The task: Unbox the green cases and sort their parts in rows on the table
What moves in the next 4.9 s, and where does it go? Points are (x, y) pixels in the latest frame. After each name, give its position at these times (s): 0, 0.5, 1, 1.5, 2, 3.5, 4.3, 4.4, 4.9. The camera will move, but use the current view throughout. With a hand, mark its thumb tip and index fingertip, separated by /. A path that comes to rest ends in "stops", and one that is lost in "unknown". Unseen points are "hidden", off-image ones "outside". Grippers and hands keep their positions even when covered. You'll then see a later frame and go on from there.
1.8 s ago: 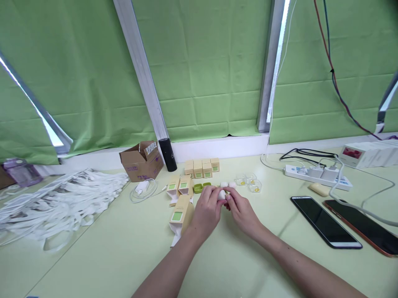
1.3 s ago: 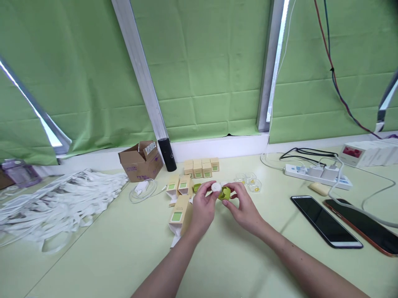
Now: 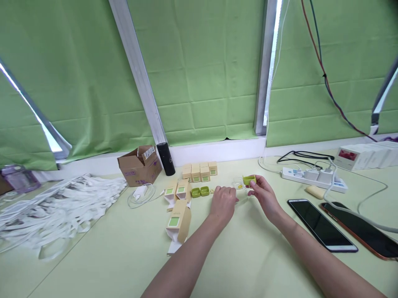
green case shell: (249, 180) (249, 180) (249, 180) (249, 179) (249, 181) (223, 192) (216, 196) (215, 196) (220, 200)
left hand: (235, 199)/(235, 197) (229, 198)/(234, 193) (230, 199)/(234, 189) (229, 200)/(232, 187) (229, 196)/(232, 185) (214, 197)/(217, 196) (213, 204)/(212, 190) (213, 204)/(211, 191) (221, 208)/(216, 203)
right hand: (250, 181)/(250, 179) (250, 180)/(250, 179) (251, 180)/(249, 178) (250, 180)/(250, 178) (251, 180)/(249, 179) (226, 200)/(224, 189) (225, 199)/(221, 199) (223, 202)/(221, 199) (223, 206)/(221, 196)

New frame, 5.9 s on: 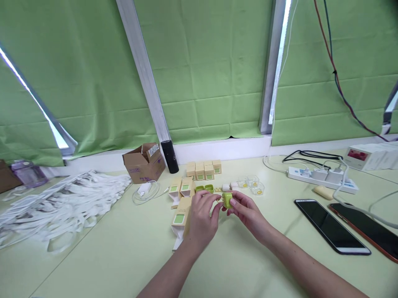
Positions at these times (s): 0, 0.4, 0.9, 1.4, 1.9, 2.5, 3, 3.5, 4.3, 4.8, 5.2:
green case shell: (227, 199) (226, 201) (225, 203) (228, 196) (227, 199) (225, 202) (226, 206) (228, 206) (226, 203) (220, 197) (207, 189)
left hand: (219, 203)/(222, 199) (218, 203)/(222, 203) (217, 204)/(222, 206) (222, 206)/(222, 196) (223, 206)/(223, 190) (224, 209)/(225, 193) (224, 210)/(227, 198) (225, 210)/(228, 199) (225, 208)/(225, 196) (221, 204)/(218, 192) (207, 193)/(202, 186)
right hand: (230, 200)/(225, 198) (228, 202)/(224, 200) (226, 205)/(224, 200) (229, 202)/(225, 191) (229, 205)/(229, 192) (231, 206)/(223, 196) (235, 203)/(225, 204) (236, 203)/(231, 210) (236, 204)/(231, 210) (235, 204)/(231, 209) (234, 195)/(232, 198)

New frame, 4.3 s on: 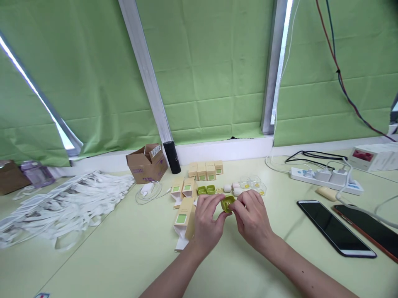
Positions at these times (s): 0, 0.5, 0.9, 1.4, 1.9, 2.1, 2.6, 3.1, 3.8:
green case shell: (228, 204) (222, 197) (209, 189) (203, 184) (204, 184) (204, 186) (206, 188) (205, 188) (213, 196)
small yellow ring clip: (230, 206) (228, 202) (231, 193) (221, 192) stops
left hand: (227, 208)/(226, 196) (223, 205)/(220, 192) (209, 193)/(204, 186) (201, 187)/(200, 191) (200, 188)/(201, 193) (200, 187)/(202, 194) (202, 188)/(207, 192) (204, 190)/(203, 195) (206, 200)/(209, 207)
right hand: (238, 204)/(232, 211) (237, 204)/(233, 209) (236, 196)/(234, 198) (225, 194)/(224, 197) (226, 193)/(224, 195) (226, 194)/(224, 195) (231, 210)/(229, 211) (233, 213)/(233, 216) (232, 213)/(231, 214)

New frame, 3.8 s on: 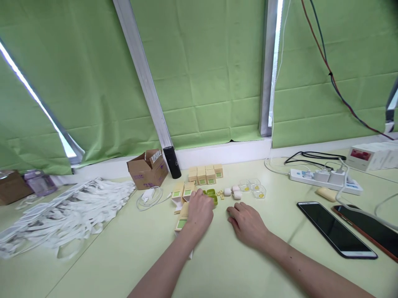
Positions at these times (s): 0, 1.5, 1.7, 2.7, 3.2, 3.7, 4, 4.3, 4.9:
left hand: (207, 204)/(210, 212) (199, 197)/(199, 196) (200, 197)/(200, 195) (212, 205)/(209, 196) (206, 201)/(208, 196) (223, 222)/(225, 225) (220, 216)/(221, 221) (221, 218)/(222, 222) (220, 220)/(221, 226)
right hand: (232, 217)/(232, 218) (223, 212)/(219, 196) (223, 211)/(219, 196) (226, 210)/(222, 202) (228, 207)/(224, 198) (238, 170)/(235, 165) (226, 169)/(224, 163) (220, 169)/(220, 162) (218, 170)/(221, 162)

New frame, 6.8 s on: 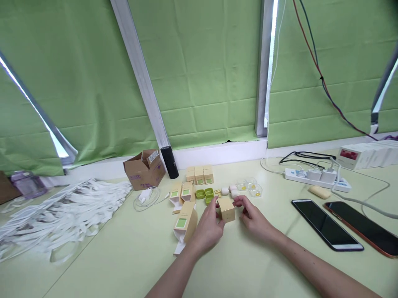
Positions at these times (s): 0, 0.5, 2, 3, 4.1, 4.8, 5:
small tan product box: (226, 209) (226, 209) (224, 206) (224, 205) (220, 200) stops
left hand: (223, 221)/(219, 198) (228, 218)/(221, 211) (220, 215)/(223, 202) (219, 215)/(219, 198) (217, 209)/(215, 196) (219, 210)/(218, 191) (219, 211)/(216, 191)
right hand: (243, 217)/(234, 202) (240, 217)/(235, 200) (232, 211)/(232, 196) (242, 204)/(242, 188) (233, 211)/(229, 194) (233, 211)/(226, 198) (235, 209)/(228, 199)

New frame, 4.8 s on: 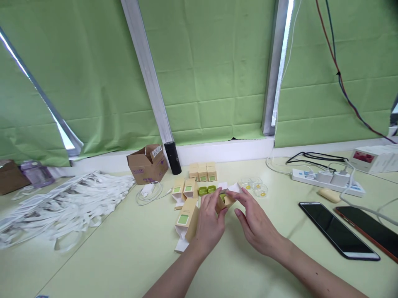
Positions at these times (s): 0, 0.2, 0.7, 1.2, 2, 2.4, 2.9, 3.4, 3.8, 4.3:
small tan product box: (225, 199) (225, 200) (226, 200) (225, 203) (226, 204) (224, 202) (218, 195) (210, 189) (210, 187) (218, 192)
green case with clear lid: (223, 198) (223, 198) (225, 201) (227, 202) (230, 201) (232, 200) (244, 198) (236, 211) stops
left hand: (222, 208)/(221, 188) (222, 209)/(220, 188) (221, 209)/(223, 194) (222, 212)/(226, 190) (222, 213)/(233, 194) (219, 209)/(226, 191) (213, 205)/(216, 184) (211, 193)/(203, 180) (204, 190)/(209, 185) (213, 195)/(218, 191)
right hand: (237, 210)/(231, 196) (240, 208)/(233, 197) (242, 202)/(237, 197) (238, 206)/(233, 195) (235, 203)/(236, 209) (237, 195)/(239, 202) (248, 186)/(248, 193) (236, 199)/(238, 205) (234, 203)/(232, 201) (227, 199)/(225, 194)

